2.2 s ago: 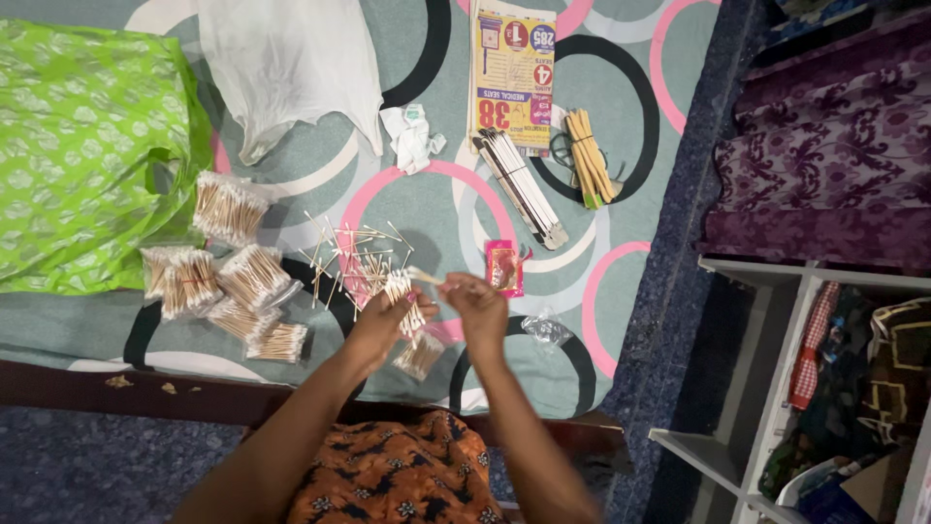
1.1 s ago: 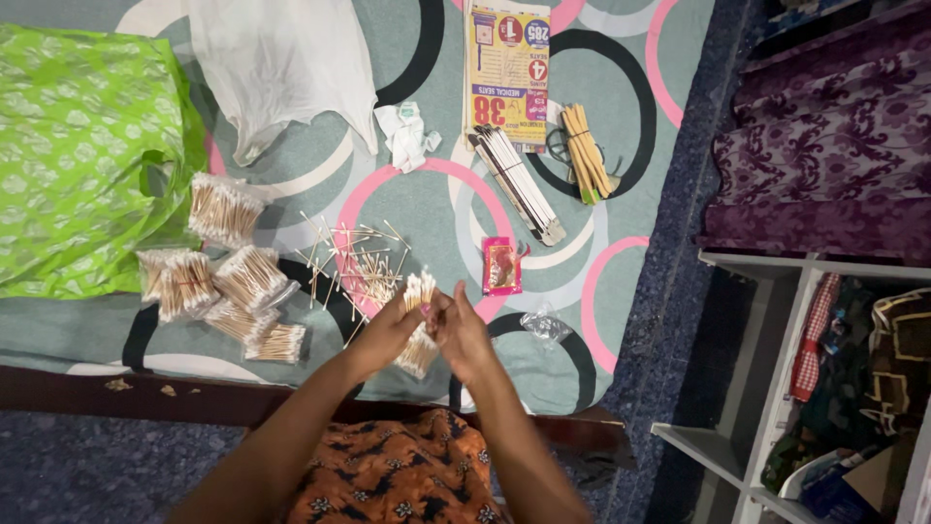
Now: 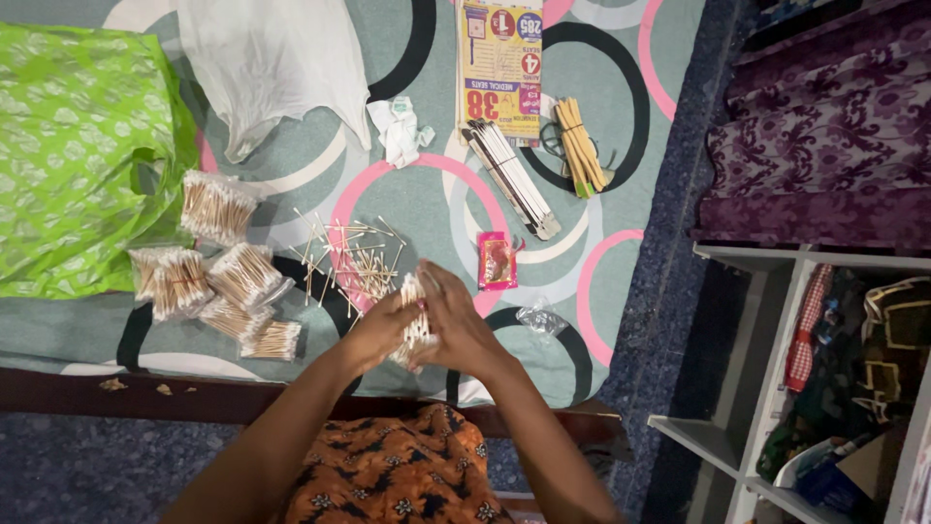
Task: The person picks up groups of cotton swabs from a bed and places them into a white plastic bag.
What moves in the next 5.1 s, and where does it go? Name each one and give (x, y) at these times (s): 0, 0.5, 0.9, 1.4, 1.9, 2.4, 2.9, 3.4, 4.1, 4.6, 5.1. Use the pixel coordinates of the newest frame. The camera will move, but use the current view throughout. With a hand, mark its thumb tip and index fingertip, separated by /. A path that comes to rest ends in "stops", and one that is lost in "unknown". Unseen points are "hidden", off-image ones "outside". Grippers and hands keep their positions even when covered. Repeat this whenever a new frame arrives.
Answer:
bunch of cotton swabs: (416, 314) (421, 317) (421, 317) (404, 322) (408, 325) (416, 340) (411, 385) (385, 419) (278, 351) (301, 353) (342, 348)
left hand: (420, 306)/(428, 303) (431, 310)/(432, 296) (427, 312)/(424, 308) (420, 306)/(418, 327) (426, 307)/(431, 327) (433, 319)/(437, 338) (426, 345)/(433, 352) (390, 378)/(398, 371) (298, 313)/(285, 347) (312, 316)/(338, 332) (356, 324)/(376, 327)
right hand: (409, 368)/(419, 265) (416, 360)/(417, 271) (416, 360)/(414, 273) (405, 372)/(412, 274) (402, 378)/(409, 288) (407, 400)/(413, 304) (413, 449)/(397, 369) (372, 490)/(347, 422) (419, 324)/(425, 309) (417, 299)/(418, 297) (361, 348)/(359, 346)

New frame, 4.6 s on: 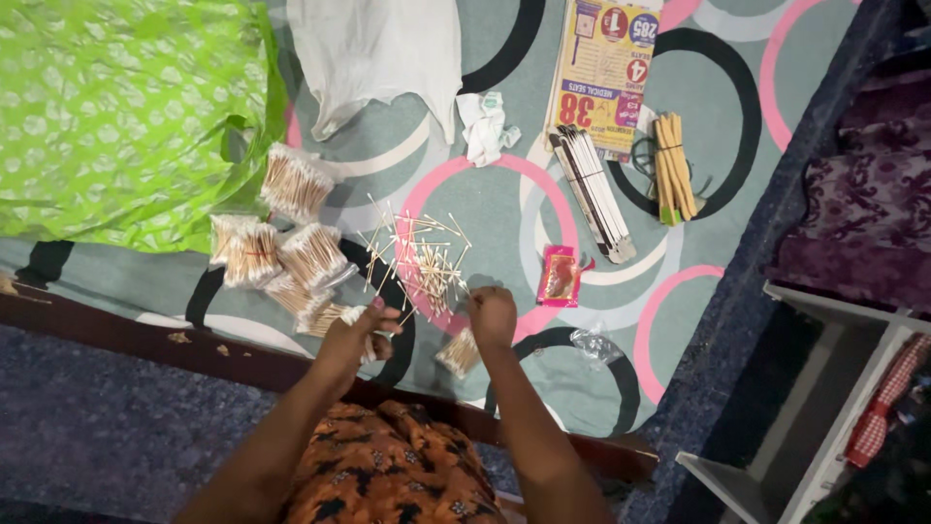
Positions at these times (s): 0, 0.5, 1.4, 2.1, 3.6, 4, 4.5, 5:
bunch of cotton swabs: (361, 333) (397, 335) (338, 330) (340, 332) (406, 344) (396, 338) (407, 355) (402, 357)
left hand: (378, 300)/(397, 318) (415, 313)/(432, 319) (347, 306)/(368, 310) (349, 309)/(369, 312) (430, 330)/(427, 348) (406, 313)/(421, 325) (428, 333)/(430, 352) (431, 332)/(415, 355)
right hand: (473, 297)/(475, 295) (416, 338)/(413, 335) (452, 271)/(452, 264) (437, 266)/(441, 263) (459, 283)/(451, 278) (421, 322)/(419, 311) (460, 312)/(404, 304) (448, 323)/(426, 333)

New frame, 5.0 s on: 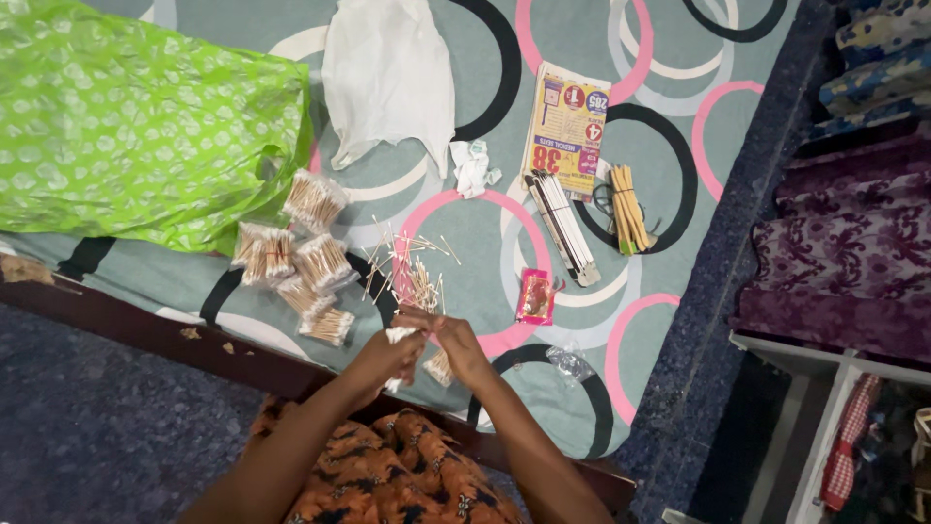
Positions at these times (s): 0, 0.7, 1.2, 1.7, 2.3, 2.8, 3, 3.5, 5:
bunch of cotton swabs: (397, 355) (328, 337) (322, 329) (317, 332) (348, 319) (408, 322) (412, 323) (412, 332) (417, 348)
left hand: (424, 336)/(408, 358) (351, 312)/(335, 338) (346, 304)/(329, 333) (342, 306)/(325, 332) (365, 302)/(378, 308) (427, 301)/(433, 298) (428, 302)/(441, 301) (429, 313)/(441, 310) (435, 339)/(439, 350)
right hand: (440, 319)/(420, 333) (456, 264)/(457, 256) (437, 264)/(440, 261) (416, 256)/(417, 254) (442, 289)/(438, 287) (440, 330)/(436, 329) (437, 341)/(435, 342) (444, 325)/(451, 317) (404, 398)/(412, 312)

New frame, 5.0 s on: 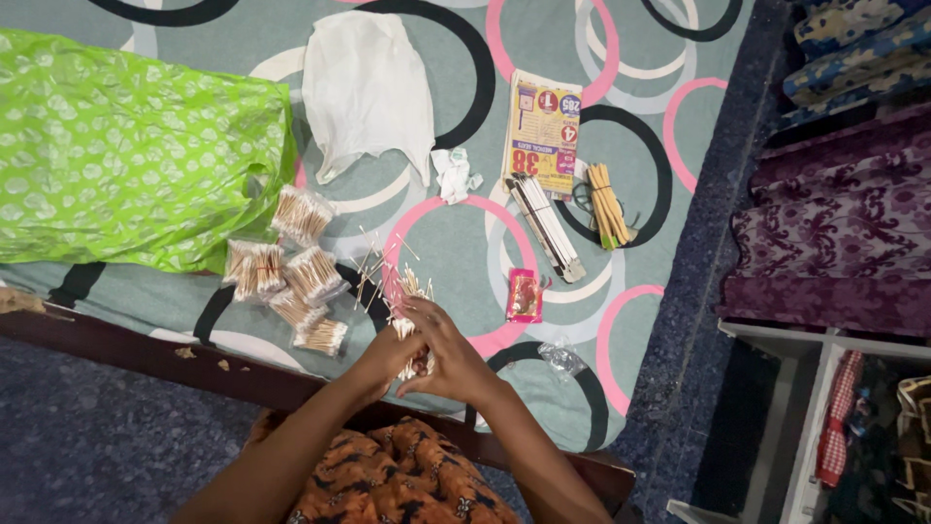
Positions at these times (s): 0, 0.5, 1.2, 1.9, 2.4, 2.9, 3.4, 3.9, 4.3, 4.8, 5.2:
bunch of cotton swabs: (409, 348) (384, 367) (308, 337) (289, 326) (286, 329) (287, 326) (287, 328) (297, 318) (361, 316) (365, 323) (362, 331)
left hand: (426, 338)/(432, 349) (402, 346)/(396, 344) (330, 316)/(316, 340) (312, 304)/(304, 329) (312, 308)/(300, 332) (310, 304)/(300, 329) (310, 307)/(300, 329) (319, 294)/(321, 323) (372, 292)/(371, 322) (384, 302)/(384, 323) (385, 318)/(385, 325)
right hand: (398, 398)/(400, 310) (387, 384)/(371, 331) (413, 257)/(419, 257) (401, 263)/(410, 264) (393, 256)/(399, 255) (388, 261)/(398, 267) (378, 276)/(385, 274) (376, 277)/(387, 285) (375, 298)/(381, 309) (378, 335)/(379, 320) (358, 374)/(360, 286)

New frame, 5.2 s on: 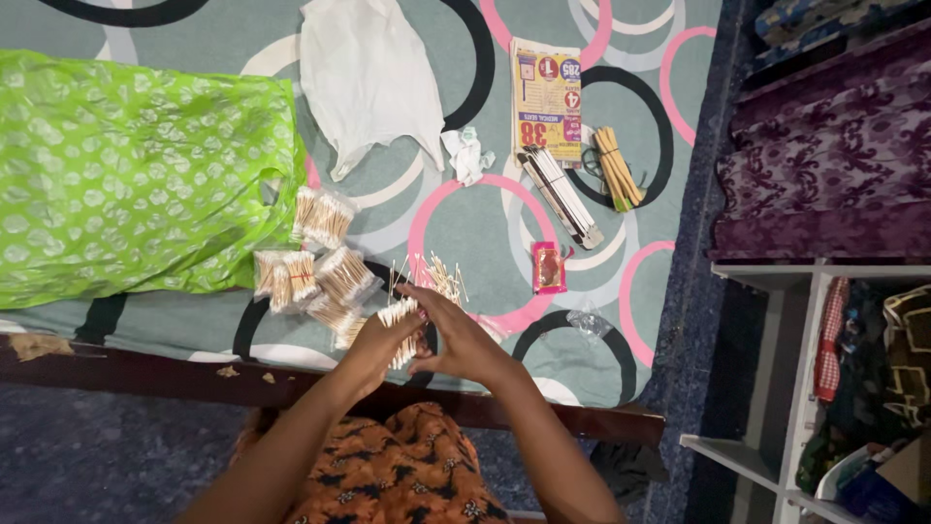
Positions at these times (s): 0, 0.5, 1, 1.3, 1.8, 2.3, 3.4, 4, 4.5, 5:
bunch of cotton swabs: (403, 332) (368, 351) (367, 347) (364, 348) (352, 361) (346, 362) (343, 361) (350, 360) (403, 352) (407, 352)
left hand: (420, 315)/(417, 321) (389, 331)/(392, 338) (394, 330)/(384, 352) (390, 330)/(382, 347) (380, 341)/(381, 354) (371, 341)/(365, 363) (368, 340)/(356, 367) (376, 341)/(372, 361) (415, 333)/(415, 340) (428, 335)/(425, 344)
right hand: (412, 377)/(402, 290) (400, 370)/(403, 303) (463, 290)/(467, 289) (429, 333)/(432, 331) (436, 322)/(435, 322) (442, 308)/(444, 315) (430, 299)/(435, 297) (430, 305)/(438, 311) (416, 343)/(422, 334) (412, 405)/(423, 301)

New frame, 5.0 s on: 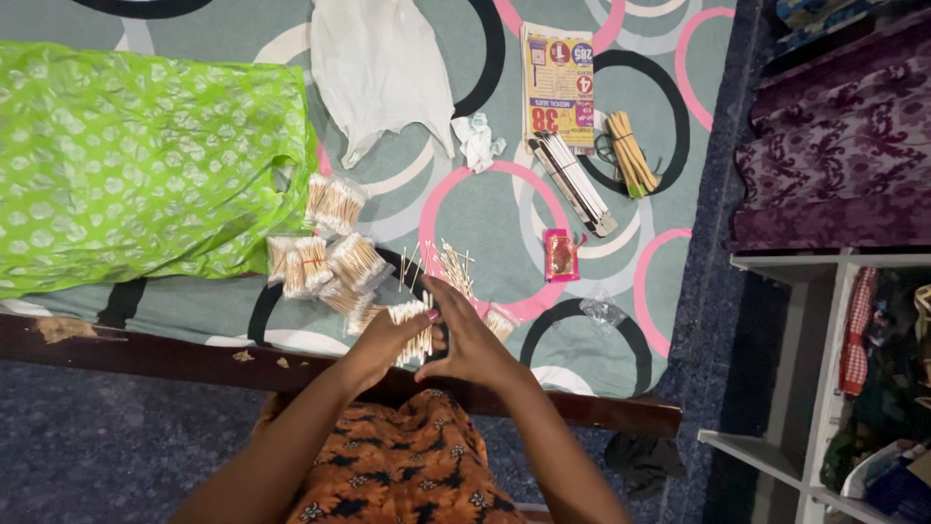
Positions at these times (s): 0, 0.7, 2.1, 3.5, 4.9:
bunch of cotton swabs: (412, 330) (387, 330) (376, 334) (371, 338) (373, 341)
left hand: (433, 314)/(431, 325) (408, 315)/(409, 327) (404, 313)/(391, 339) (400, 318)/(386, 345) (399, 324)/(386, 349)
right hand: (416, 382)/(427, 278) (405, 362)/(401, 294) (450, 303)/(457, 308) (474, 342)/(479, 336) (474, 294)/(475, 281)

